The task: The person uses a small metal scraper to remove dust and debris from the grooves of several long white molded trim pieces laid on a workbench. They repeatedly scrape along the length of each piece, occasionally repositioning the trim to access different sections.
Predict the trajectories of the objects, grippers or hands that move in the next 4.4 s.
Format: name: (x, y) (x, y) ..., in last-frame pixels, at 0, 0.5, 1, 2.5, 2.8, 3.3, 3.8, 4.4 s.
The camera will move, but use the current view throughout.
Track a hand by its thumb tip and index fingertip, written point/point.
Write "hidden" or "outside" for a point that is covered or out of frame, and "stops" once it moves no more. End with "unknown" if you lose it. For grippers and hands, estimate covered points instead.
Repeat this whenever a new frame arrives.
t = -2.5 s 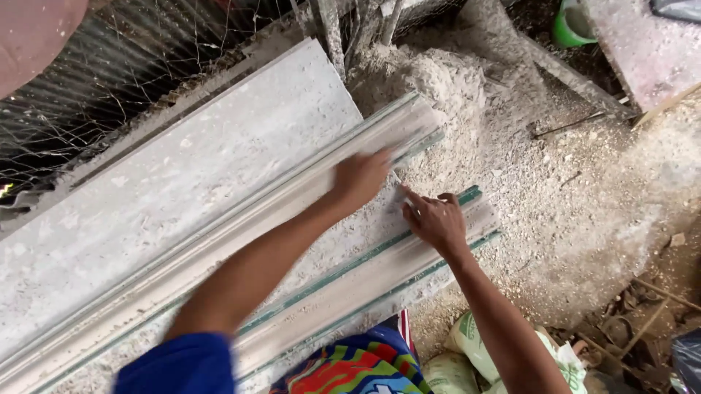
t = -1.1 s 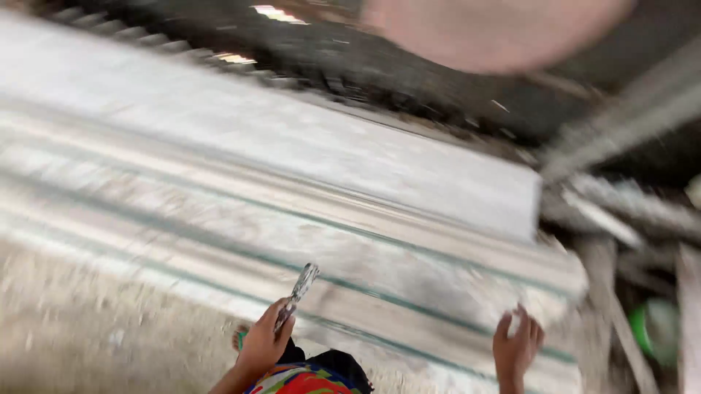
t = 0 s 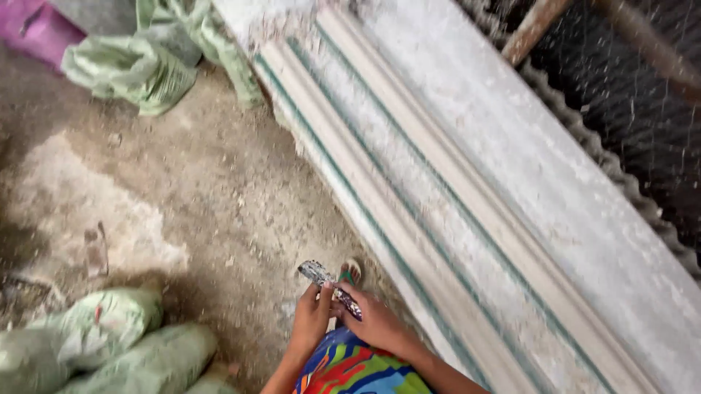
small metal scraper: (330, 288) (382, 111) (392, 56) outside outside (393, 34) (416, 92) (468, 158)
left hand: (330, 283)/(330, 299) (359, 107)/(367, 88) (378, 85)/(384, 84) outside/(339, 5) outside (367, 23)/(380, 33) (393, 71)/(404, 84) (447, 149)/(447, 153)
right hand: (340, 306)/(338, 279) (385, 123)/(388, 115) (396, 57)/(398, 59) (346, 25)/(351, 37) (426, 140)/(444, 138) (426, 185)/(451, 189) (425, 176)/(450, 188) (428, 181)/(451, 185)

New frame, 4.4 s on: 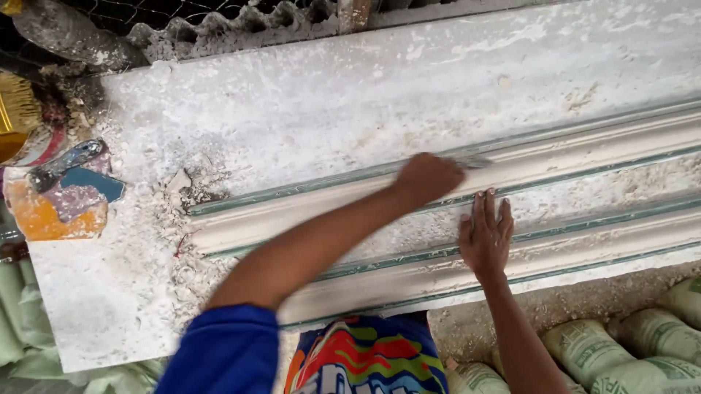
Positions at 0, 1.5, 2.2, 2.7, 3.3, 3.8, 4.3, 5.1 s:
small metal scraper: (466, 163) (497, 160) (539, 138) (700, 99) (542, 152) (601, 138) outside outside
left hand: (439, 177)/(446, 181) (462, 177)/(486, 169) (520, 163)/(528, 153) (672, 125)/(669, 123) (509, 172)/(552, 161) (573, 151)/(603, 144) outside outside
right hand: (465, 216)/(479, 192) (650, 171)/(672, 152) (645, 175)/(669, 151) (647, 177)/(672, 152) outside outside outside outside

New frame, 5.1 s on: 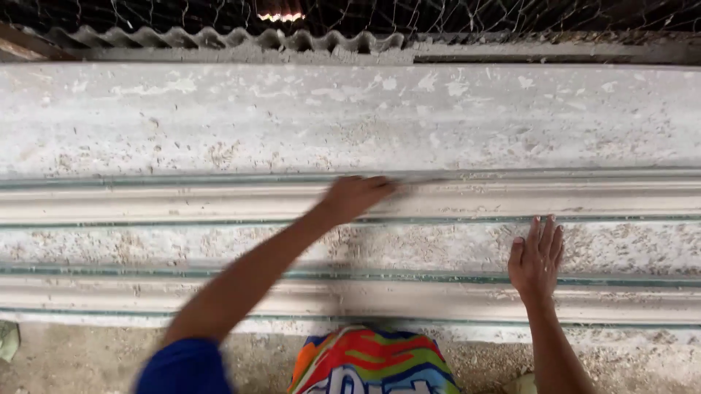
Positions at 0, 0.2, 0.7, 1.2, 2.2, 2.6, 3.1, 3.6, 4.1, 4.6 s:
small metal scraper: (407, 183) (272, 191) (338, 185) (521, 174) (487, 182) (593, 179) (674, 168) (636, 178) (639, 161) outside
left hand: (374, 197)/(393, 191) (242, 197)/(275, 197) (308, 189)/(340, 181) (488, 182)/(497, 184) (456, 200)/(489, 190) (555, 181)/(581, 180) (654, 180)/(657, 171) (603, 188)/(629, 187) (637, 171)/(626, 163) (700, 171)/(690, 166)
right hand: (517, 238)/(536, 218) (514, 237)/(535, 217) (521, 237)/(539, 216) (522, 236)/(539, 216) (658, 239)/(686, 218) (700, 232)/outside (699, 231)/outside outside outside outside

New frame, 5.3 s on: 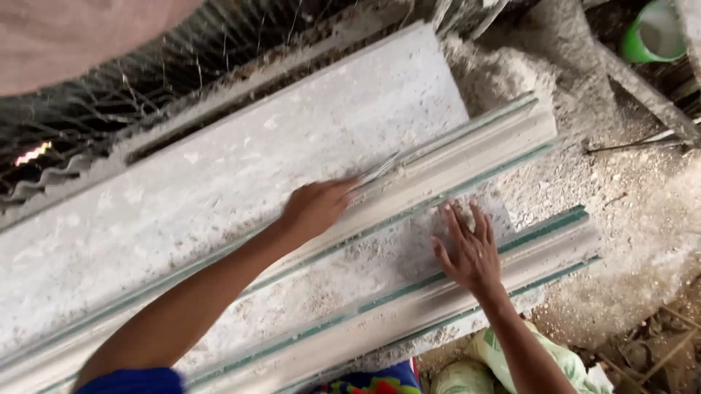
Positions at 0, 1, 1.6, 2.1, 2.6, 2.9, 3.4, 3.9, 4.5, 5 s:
small metal scraper: (369, 176) (494, 113) (309, 219) (331, 193) (334, 189) (362, 177) (328, 196) (324, 200) (354, 183) (319, 219)
left hand: (347, 193)/(356, 177) (469, 124)/(473, 123) (275, 238)/(305, 229) (318, 218)/(323, 204) (327, 204)/(332, 191) (355, 192)/(360, 179) (316, 211)/(323, 198) (313, 219)/(320, 206) (339, 209)/(348, 195) (302, 249)/(316, 227)

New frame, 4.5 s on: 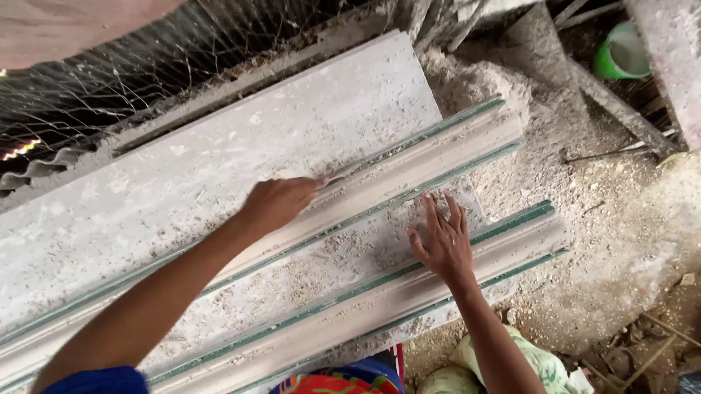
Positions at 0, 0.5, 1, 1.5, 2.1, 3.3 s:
small metal scraper: (331, 181) (296, 214) outside outside outside outside
left hand: (315, 203)/(325, 191) (279, 241)/(292, 219) outside outside outside outside
right hand: (406, 234)/(424, 197) (411, 233)/(424, 197) (353, 282)/(352, 271) outside outside unknown

